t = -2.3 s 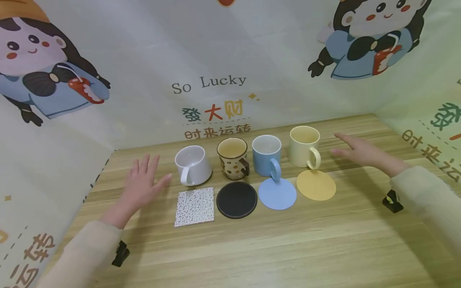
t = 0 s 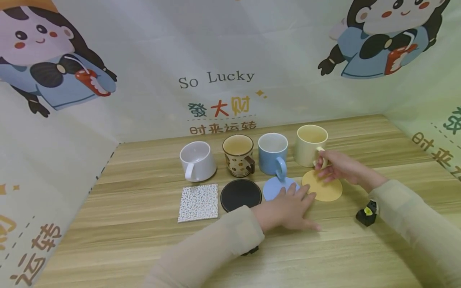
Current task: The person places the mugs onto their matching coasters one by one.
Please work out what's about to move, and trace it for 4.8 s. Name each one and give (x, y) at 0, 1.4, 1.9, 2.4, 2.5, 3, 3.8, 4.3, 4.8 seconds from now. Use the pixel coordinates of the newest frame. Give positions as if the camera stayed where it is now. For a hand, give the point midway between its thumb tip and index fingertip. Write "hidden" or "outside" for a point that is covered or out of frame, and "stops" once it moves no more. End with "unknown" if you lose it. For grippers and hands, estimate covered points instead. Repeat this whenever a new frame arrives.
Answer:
pale yellow mug: (311, 146) (311, 147) (311, 148) (313, 148) (313, 149) (319, 153) (323, 164) (327, 168) (328, 170)
right hand: (307, 158) (314, 154) (316, 155) (319, 155) (320, 156) (327, 161) (333, 172) (337, 176) (337, 178)

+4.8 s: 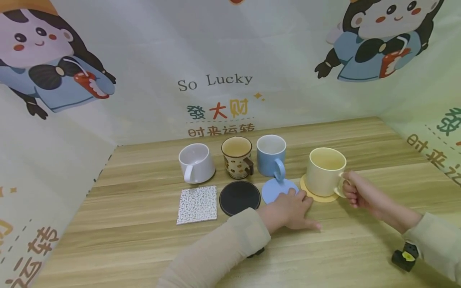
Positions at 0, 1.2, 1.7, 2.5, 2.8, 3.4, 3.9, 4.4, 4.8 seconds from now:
left hand: (305, 208) (305, 208) (307, 207) (284, 204) (275, 207) unknown
right hand: (335, 180) (332, 183) (329, 175) (312, 162) (294, 162) (277, 162) (270, 163) (267, 167) (268, 166)

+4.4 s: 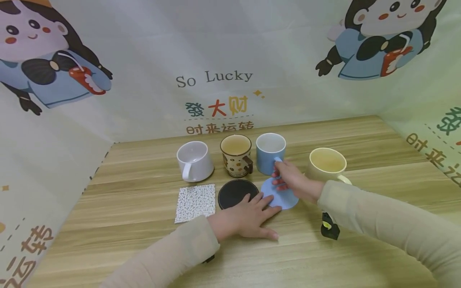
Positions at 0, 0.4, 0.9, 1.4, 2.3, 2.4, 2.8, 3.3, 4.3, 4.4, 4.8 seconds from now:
blue mug: (271, 154) (271, 154) (271, 153) (271, 154) (272, 159) (272, 160) (275, 166) (279, 171) (282, 179) stops
right hand: (266, 165) (267, 165) (268, 164) (269, 163) (273, 167) (273, 168) (277, 174) (281, 181) (286, 191) stops

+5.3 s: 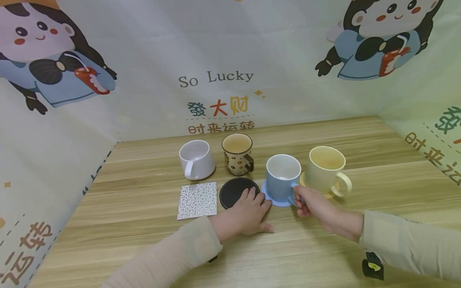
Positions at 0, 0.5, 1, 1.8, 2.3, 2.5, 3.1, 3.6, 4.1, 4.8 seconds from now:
beige mug with brown pattern: (238, 154) (238, 154) (238, 154) (238, 154) (238, 153) (238, 153) (237, 154) (235, 154) (234, 157) (232, 164)
right hand: (286, 191) (284, 195) (280, 190) (245, 220) stops

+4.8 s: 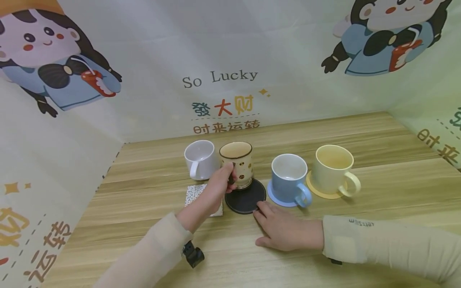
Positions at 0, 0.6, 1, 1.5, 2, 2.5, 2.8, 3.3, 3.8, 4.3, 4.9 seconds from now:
beige mug with brown pattern: (237, 165) (239, 171) (242, 173) (242, 174) (241, 175) stops
left hand: (229, 169) (229, 177) (232, 180) (231, 181) (230, 185) (230, 189) (230, 190) (227, 187) (187, 171) (191, 166) (196, 166)
right hand: (248, 220) (247, 219) (247, 219) (247, 220) (247, 219) (246, 219) (246, 219) (247, 218) (232, 229) (210, 231) (208, 226)

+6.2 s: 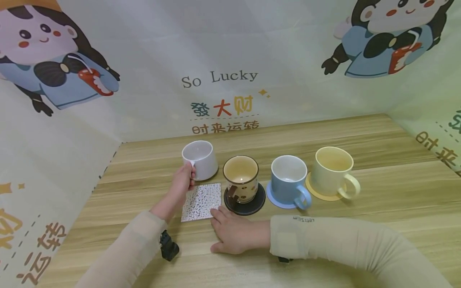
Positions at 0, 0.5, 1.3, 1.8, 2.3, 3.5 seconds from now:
white mug: (200, 161) (198, 164) (197, 174) (195, 182) (194, 187) (195, 191)
left hand: (191, 165) (188, 167) (185, 180) (181, 189) (179, 193) (187, 201)

